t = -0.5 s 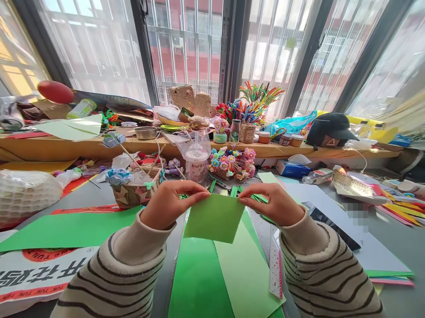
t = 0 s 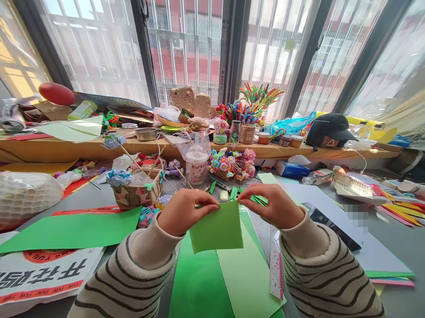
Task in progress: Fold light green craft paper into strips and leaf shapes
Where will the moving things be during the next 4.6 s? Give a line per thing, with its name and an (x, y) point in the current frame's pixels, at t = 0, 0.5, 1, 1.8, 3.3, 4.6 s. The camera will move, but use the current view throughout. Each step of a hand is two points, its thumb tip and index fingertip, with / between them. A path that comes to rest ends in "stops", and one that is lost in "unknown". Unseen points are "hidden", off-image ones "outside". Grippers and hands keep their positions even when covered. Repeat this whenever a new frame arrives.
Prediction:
light green creased paper: (217, 228) (225, 210) (231, 195) (229, 205) (225, 253) (218, 246)
left hand: (219, 206)/(219, 208) (214, 201)/(215, 207) (212, 195)/(213, 199) (240, 229)/(229, 174) (199, 235)/(197, 230) (213, 223)/(213, 222)
right hand: (243, 202)/(238, 202) (238, 198)/(238, 201) (248, 185)/(246, 190) (234, 208)/(248, 208) (248, 221)/(250, 224) (220, 220)/(219, 223)

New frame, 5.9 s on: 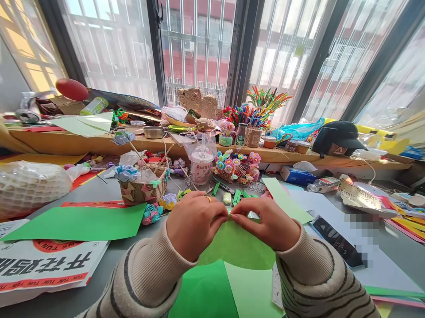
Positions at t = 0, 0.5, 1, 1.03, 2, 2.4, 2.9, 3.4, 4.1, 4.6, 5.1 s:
light green creased paper: (236, 245) (237, 241) (242, 237) (242, 238) (241, 239) (240, 235) (242, 236) (243, 236) (240, 242) (235, 250) (236, 249)
left hand: (227, 217)/(228, 219) (228, 213)/(229, 218) (229, 212)/(230, 216) (229, 212)/(230, 216) (231, 217)/(233, 220) (232, 216)/(234, 220) (231, 213)/(233, 218) (232, 214)/(234, 218) (231, 216)/(235, 219) (231, 223)/(233, 225) (232, 224)/(232, 225)
right hand: (233, 219)/(229, 221) (235, 215)/(231, 219) (237, 214)/(232, 217) (237, 214)/(232, 218) (240, 218)/(236, 221) (241, 217)/(235, 220) (239, 214)/(235, 218) (239, 214)/(234, 217) (239, 218)/(234, 220) (239, 226)/(234, 227) (239, 224)/(232, 226)

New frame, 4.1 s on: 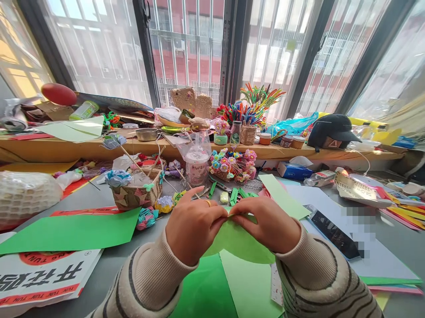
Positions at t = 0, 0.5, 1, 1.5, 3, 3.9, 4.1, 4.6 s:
light green creased paper: (235, 242) (230, 250) (231, 249) (221, 245) (226, 243) (227, 240) (227, 241) (225, 236)
left hand: (225, 216)/(229, 219) (225, 223)/(228, 225) (226, 224)/(227, 225) (197, 233)/(196, 234) (199, 231)/(200, 230) (200, 232)/(199, 228) (200, 232)/(199, 229) (198, 229)/(196, 226)
right hand: (234, 218)/(229, 220) (234, 225)/(229, 227) (234, 224)/(227, 226) (236, 224)/(238, 224) (250, 221)/(249, 224) (249, 221)/(249, 225) (249, 221)/(249, 226) (249, 224)/(248, 226)

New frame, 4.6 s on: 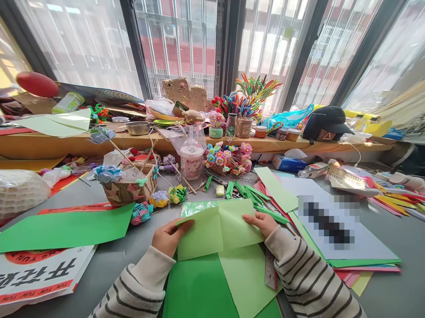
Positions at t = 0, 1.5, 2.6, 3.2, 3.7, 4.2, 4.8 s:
light green creased paper: (220, 228) (223, 220) (223, 217) (223, 219) (224, 220) (224, 213) (227, 216)
left hand: (193, 222)/(191, 220) (197, 227)/(195, 221) (199, 228)/(198, 227) (196, 226)/(196, 223) (195, 227)/(196, 226) (201, 229)/(199, 227) (197, 230)/(200, 225)

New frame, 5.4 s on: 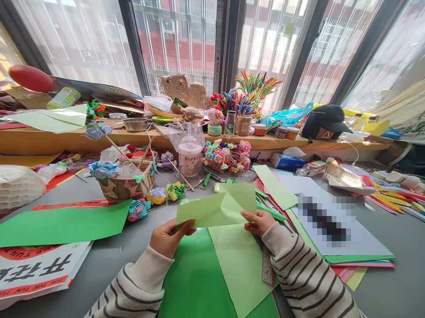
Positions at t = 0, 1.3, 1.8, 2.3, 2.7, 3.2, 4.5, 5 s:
light green creased paper: (220, 207) (218, 205) (211, 218) (212, 218) (213, 217) (211, 218) (229, 210) (230, 208)
light green paper square: hidden hidden hidden hidden hidden hidden (228, 237) (183, 210)
pink and clear ruler: (268, 262) (268, 262) (268, 249) (274, 223) (221, 226) (218, 228) (216, 223) (218, 230)
left hand: (194, 223)/(193, 222) (194, 222)/(191, 220) (191, 227)/(186, 221) (190, 227)/(186, 221) (190, 228)/(186, 222) (191, 228)/(187, 222) (201, 248)/(211, 241) (176, 218)/(171, 224)
right hand: (241, 213)/(245, 213) (241, 212)/(244, 213) (275, 281)/(268, 243) (288, 255)/(273, 235) (220, 254)/(217, 233) (218, 244)/(216, 217) (219, 238)/(215, 219) (219, 257)/(216, 220)

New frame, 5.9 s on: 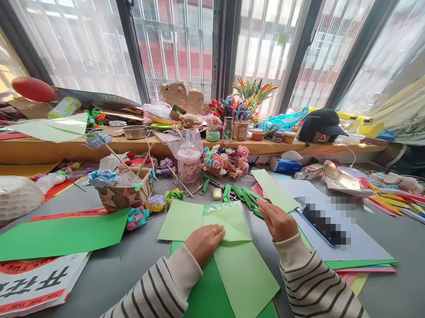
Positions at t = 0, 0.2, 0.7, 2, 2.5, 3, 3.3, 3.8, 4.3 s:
light green creased paper: (230, 223) (228, 225) (189, 220) (205, 217) (213, 219) (210, 219) (208, 224) (223, 240) (222, 241)
pink and clear ruler: (255, 200) (256, 208) hidden hidden (257, 215) stops
left hand: (219, 237)/(227, 232) (213, 233)/(220, 228) (179, 251)/(185, 228) (194, 213)/(196, 215) (196, 209)/(205, 216) (199, 215)/(201, 211) (200, 215)/(202, 213) (214, 226)/(213, 227) (215, 227)/(214, 229)
right hand: (261, 210)/(256, 200) (257, 216)/(253, 209) (236, 256)/(235, 216) (224, 218)/(222, 205) (228, 219)/(217, 208) (226, 227)/(209, 218) (221, 230)/(215, 207) (219, 223)/(222, 228) (219, 223)/(223, 228)

